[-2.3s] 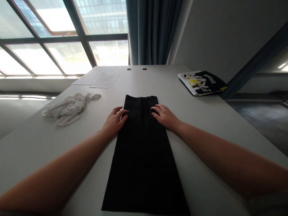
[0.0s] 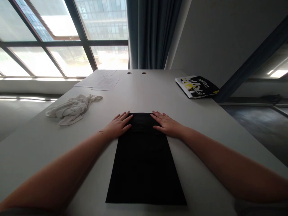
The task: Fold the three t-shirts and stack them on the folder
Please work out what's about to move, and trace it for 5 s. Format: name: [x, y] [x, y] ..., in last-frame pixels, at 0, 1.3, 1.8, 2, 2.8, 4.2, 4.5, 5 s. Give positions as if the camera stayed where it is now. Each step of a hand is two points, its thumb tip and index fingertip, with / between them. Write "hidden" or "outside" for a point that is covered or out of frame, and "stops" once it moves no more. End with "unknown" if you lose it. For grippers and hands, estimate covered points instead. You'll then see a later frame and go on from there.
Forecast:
black t-shirt: [144, 154] [144, 158] [147, 145] [149, 153] [153, 148] [150, 141] stops
left hand: [131, 125]/[133, 116] [119, 207]/[130, 185] [109, 168]/[122, 160] [112, 175]/[121, 172] [130, 132]/[129, 131] [141, 134]/[139, 123] stops
right hand: [153, 127]/[149, 115] [174, 204]/[155, 182] [171, 180]/[157, 169] [182, 195]/[165, 180] [171, 134]/[171, 134] [158, 139]/[159, 125] [163, 132]/[162, 122] [166, 128]/[165, 123]

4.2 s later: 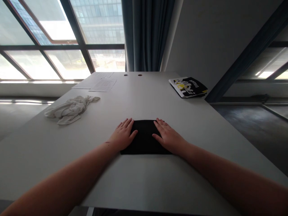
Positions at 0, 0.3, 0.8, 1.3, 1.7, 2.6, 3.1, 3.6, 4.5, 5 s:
black t-shirt: [145, 137] [147, 136] [148, 137] [147, 138] [147, 148] [141, 147] [142, 148] [144, 148] [177, 95] [188, 86]
left hand: [137, 131]/[135, 120] [136, 130]/[134, 120] [135, 129]/[134, 120] [131, 125]/[131, 123] [140, 132]/[140, 126] [136, 128]/[133, 131] [136, 127]/[133, 131] [136, 127]/[134, 130] [136, 132]/[135, 135] [136, 132]/[135, 136]
right hand: [152, 134]/[153, 122] [157, 128]/[156, 119] [160, 125]/[159, 120] [160, 122]/[161, 121] [157, 126]/[158, 126] [155, 137]/[149, 134] [155, 139]/[145, 131] [156, 137]/[147, 130] [176, 43]/[176, 72] unknown

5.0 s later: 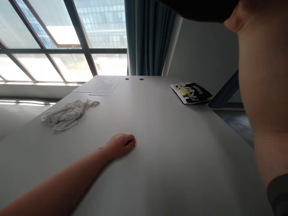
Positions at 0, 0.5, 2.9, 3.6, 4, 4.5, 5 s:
black t-shirt: [191, 94] [195, 90] [193, 92] stops
white t-shirt: [68, 114] [68, 114] [70, 113] [128, 106] [129, 106] [134, 106] [142, 105]
left hand: [134, 142]/[133, 146] [134, 141]/[133, 144] [91, 109]/[81, 109] [139, 108]/[136, 106] [139, 110]/[139, 103] [142, 110]/[138, 105] [127, 103]/[128, 101]

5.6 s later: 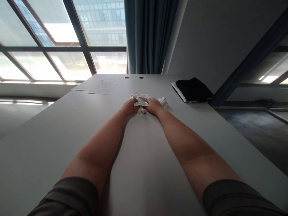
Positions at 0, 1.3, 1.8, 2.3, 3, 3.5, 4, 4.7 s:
left hand: [139, 107]/[138, 102] [140, 113]/[138, 104] [130, 103]/[132, 99] [136, 105]/[135, 107] [136, 103]/[133, 105] [139, 106]/[133, 97] [141, 103]/[137, 95] [141, 104]/[141, 98]
right hand: [144, 106]/[146, 103] [144, 112]/[144, 110] [142, 107]/[145, 100] [143, 107]/[147, 107] [141, 106]/[146, 105] [140, 108]/[147, 98] [140, 106]/[146, 95] [143, 114]/[143, 102]

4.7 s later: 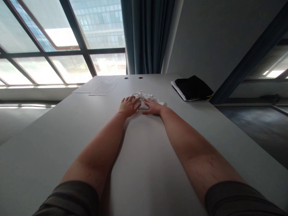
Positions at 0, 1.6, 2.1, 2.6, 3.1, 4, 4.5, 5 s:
right hand: [142, 113]/[142, 102] [167, 93]/[167, 95] [145, 98]/[144, 94] [146, 107]/[143, 100] [148, 101]/[145, 101] [151, 101]/[150, 100] [154, 99]/[154, 99] [156, 100]/[155, 98]

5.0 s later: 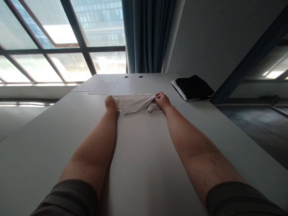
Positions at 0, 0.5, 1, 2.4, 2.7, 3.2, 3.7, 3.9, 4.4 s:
white t-shirt: [139, 103] [142, 102] [144, 102] [144, 103] [145, 103] [143, 99] [142, 101] [142, 101] [149, 102]
left hand: [114, 93]/[114, 99] [125, 98]/[124, 103] [133, 95]/[137, 102] [135, 106]/[135, 106] [132, 105]/[133, 105] [112, 94]/[113, 95] [126, 97]/[129, 96] [136, 105]/[137, 107] [136, 101]/[137, 104]
right hand: [156, 99]/[155, 97] [143, 102]/[141, 100] [142, 107]/[140, 106] [148, 105]/[152, 106] [154, 101]/[152, 99] unknown

